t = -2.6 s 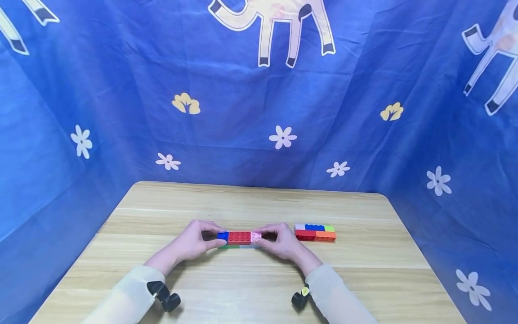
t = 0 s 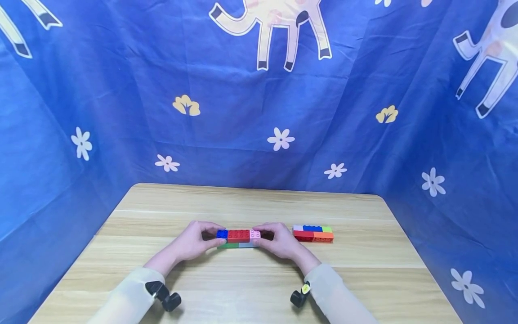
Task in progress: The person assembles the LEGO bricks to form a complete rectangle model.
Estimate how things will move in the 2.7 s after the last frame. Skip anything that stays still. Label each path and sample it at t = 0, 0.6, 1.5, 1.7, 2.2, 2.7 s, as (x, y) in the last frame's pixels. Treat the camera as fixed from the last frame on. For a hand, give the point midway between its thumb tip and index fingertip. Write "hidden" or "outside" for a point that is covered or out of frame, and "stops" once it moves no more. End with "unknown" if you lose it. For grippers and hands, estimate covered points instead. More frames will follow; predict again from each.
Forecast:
small dark blue LEGO brick: (222, 235) (222, 230) (224, 227) (224, 226) stops
red, pink, green and light blue LEGO assembly: (239, 238) (239, 234) (240, 230) stops
left hand: (211, 237) (211, 231) (211, 231) (211, 230) stops

